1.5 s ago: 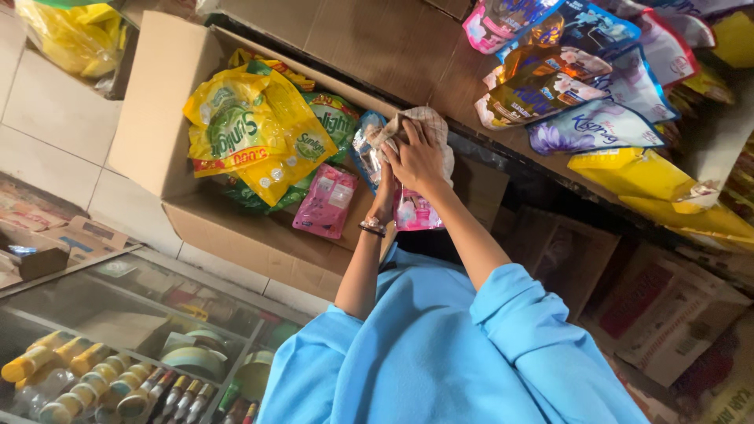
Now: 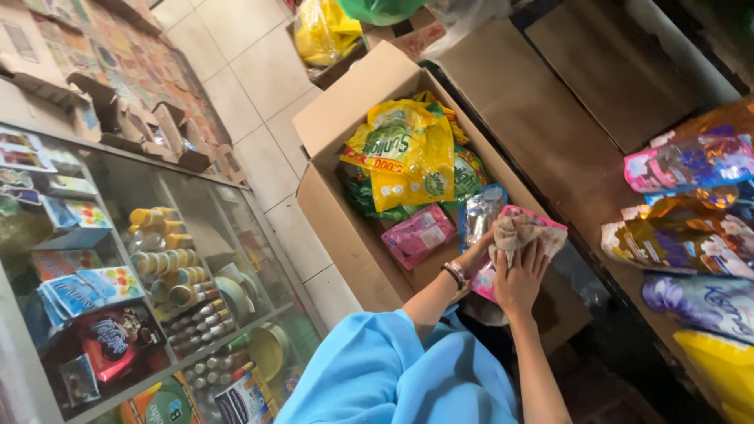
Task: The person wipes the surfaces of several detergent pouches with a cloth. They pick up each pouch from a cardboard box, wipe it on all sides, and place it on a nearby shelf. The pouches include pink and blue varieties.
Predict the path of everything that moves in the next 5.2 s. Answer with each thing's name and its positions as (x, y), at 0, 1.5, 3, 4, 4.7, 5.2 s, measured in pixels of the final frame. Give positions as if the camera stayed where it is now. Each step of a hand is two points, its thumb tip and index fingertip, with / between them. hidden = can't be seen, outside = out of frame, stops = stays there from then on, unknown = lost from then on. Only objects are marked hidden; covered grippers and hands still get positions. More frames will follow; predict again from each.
pink Rapika pouch: (518, 250) (506, 260) (496, 254) (624, 346) outside outside
beige wiping cloth: (521, 241) (516, 250) (524, 250) (629, 381) outside outside
left hand: (505, 217)/(527, 222) (493, 231)/(510, 236) (488, 232)/(502, 236) (620, 308)/(633, 330) outside outside
right hand: (499, 253)/(518, 233) (489, 267)/(505, 249) (498, 252)/(522, 240) (599, 362)/(649, 388) outside outside

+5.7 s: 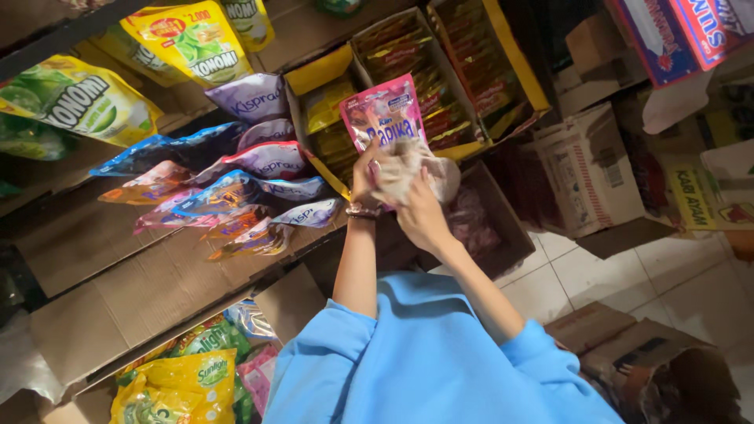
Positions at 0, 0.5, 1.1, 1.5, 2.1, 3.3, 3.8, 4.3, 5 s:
pink Rapika pouch: (386, 127) (370, 149) (387, 117) (389, 119) (366, 156) (390, 123) (396, 130) (395, 139) (410, 85)
beige wiping cloth: (412, 173) (405, 135) (406, 154) (408, 157) (406, 139) (420, 159) (422, 170) (437, 202) (409, 137)
left hand: (375, 136)/(395, 130) (351, 128)/(381, 123) (356, 131)/(381, 114) (348, 130)/(381, 111) (341, 126)/(367, 106) (358, 124)/(387, 114) (360, 123)/(396, 118) (357, 124)/(388, 118) (372, 127)/(381, 110)
right hand: (401, 203)/(402, 184) (376, 128)/(390, 99) (371, 171)/(386, 152) (380, 185)/(390, 168) (368, 139)/(376, 112) (374, 183)/(388, 168) (379, 192)/(389, 168) (419, 201)/(428, 185) (371, 145)/(379, 119)

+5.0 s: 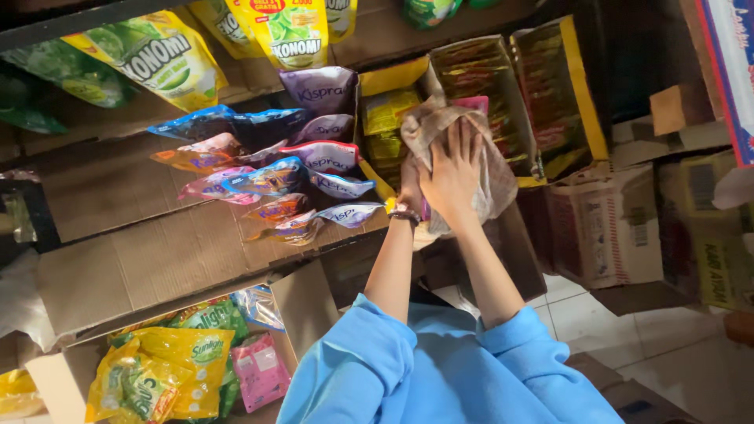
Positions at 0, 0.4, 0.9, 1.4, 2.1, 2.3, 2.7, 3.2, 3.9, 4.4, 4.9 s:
pink Rapika pouch: (469, 108) (430, 177) (449, 116) (425, 176) (447, 142) (447, 149) (448, 170) (417, 192) (406, 184) (410, 171) (423, 162)
beige wiping cloth: (459, 159) (460, 153) (457, 169) (461, 157) (473, 169) (475, 188) (481, 207) (474, 212) (485, 225) (445, 239) (461, 242)
left hand: (422, 141)/(433, 126) (417, 134)/(439, 125) (406, 142)/(439, 130) (418, 134)/(432, 122) (417, 131)/(446, 128) (415, 132)/(447, 131) (408, 160)/(443, 154) (399, 199)/(396, 181) (426, 222)/(414, 189) (436, 206)/(427, 179) (454, 199)/(445, 174)
right hand: (420, 160)/(433, 135) (421, 146)/(431, 126) (415, 175)/(427, 155) (421, 146)/(434, 121) (430, 181)/(451, 166) (432, 203)/(453, 183) (460, 224)/(478, 196) (471, 223)/(471, 201) (509, 220)/(509, 208) (432, 256)/(444, 229) (444, 253)/(456, 223)

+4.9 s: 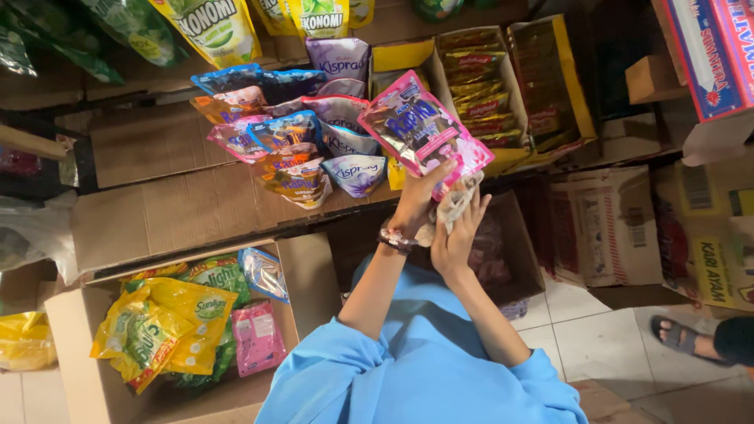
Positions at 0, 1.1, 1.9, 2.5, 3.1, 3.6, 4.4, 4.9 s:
pink Rapika pouch: (424, 130) (442, 121) (499, 117) (474, 127) (467, 142) (466, 139) (466, 144) (467, 136)
beige wiping cloth: (455, 203) (477, 206) (473, 200) (544, 189) (489, 117) (487, 119) (494, 126) (493, 126)
left hand: (451, 164)/(444, 143) (459, 145)/(451, 125) (434, 110)/(447, 100) (449, 115)/(472, 118) (441, 111)/(469, 115) (432, 112)/(458, 110) (443, 106)/(468, 105) (447, 103)/(464, 112)
right hand: (439, 213)/(451, 184) (507, 200)/(503, 186) (516, 153)/(518, 134) (604, 181)/(594, 162) (464, 109)/(470, 90) (451, 120)/(457, 106) (454, 97)/(463, 86) (458, 127)/(471, 107)

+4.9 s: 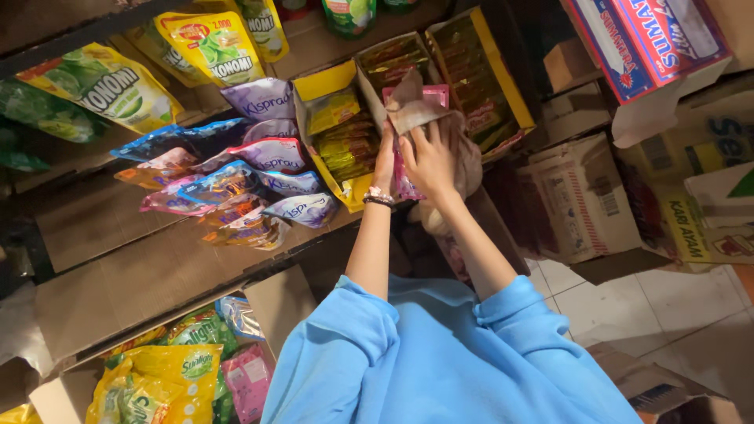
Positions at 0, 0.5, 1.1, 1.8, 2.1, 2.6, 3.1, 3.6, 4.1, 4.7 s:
pink Rapika pouch: (415, 141) (415, 120) (413, 148) (420, 126) (417, 115) (416, 123) (420, 93) (392, 118) (415, 121) (416, 136)
beige wiping cloth: (434, 132) (432, 154) (434, 139) (431, 138) (429, 145) (428, 161) (426, 142) (431, 142) (428, 151) (438, 208)
left hand: (387, 114)/(408, 118) (381, 121)/(420, 119) (387, 113)/(398, 106) (385, 118)/(409, 110) (388, 119)/(414, 113) (383, 118)/(420, 115) (380, 113)/(401, 100) (386, 117)/(396, 106) (386, 125)/(400, 115) (381, 120)/(402, 114)
right hand: (399, 140)/(408, 116) (397, 171)/(399, 152) (392, 112)/(396, 96) (393, 149)/(398, 131) (394, 164)/(397, 140) (402, 191)/(403, 170) (389, 133)/(392, 111) (396, 120)/(408, 92) (404, 174)/(409, 151) (468, 204)/(461, 196)

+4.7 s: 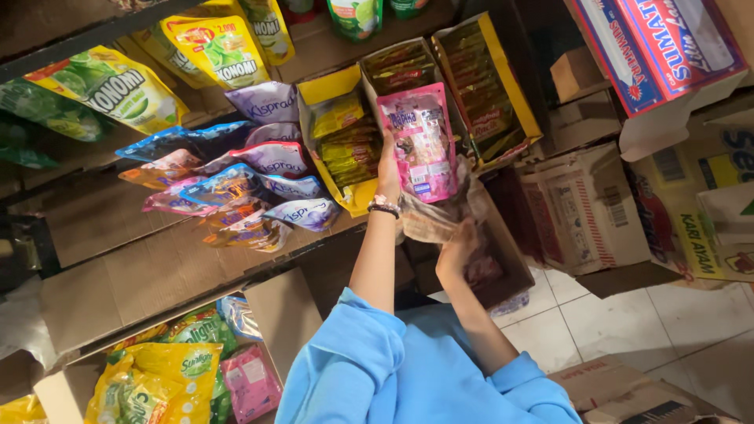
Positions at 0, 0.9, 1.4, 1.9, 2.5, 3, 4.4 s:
pink Rapika pouch: (421, 141) (410, 135) (405, 136) (407, 136) (404, 143) (395, 151) (387, 175)
beige wiping cloth: (442, 214) (439, 205) (455, 193) (452, 196) (459, 195) (434, 206) (425, 247)
left hand: (386, 124)/(408, 119) (421, 143)/(411, 125) (416, 144)/(406, 127) (411, 140)/(396, 123) (436, 167)/(399, 141) (423, 175)/(393, 152) (418, 224)/(394, 190)
right hand: (472, 211)/(466, 203) (438, 195)/(436, 190) (447, 184)/(454, 171) (436, 185)/(440, 174) (441, 189)/(444, 179) (412, 226)/(417, 213) (433, 240)/(433, 233)

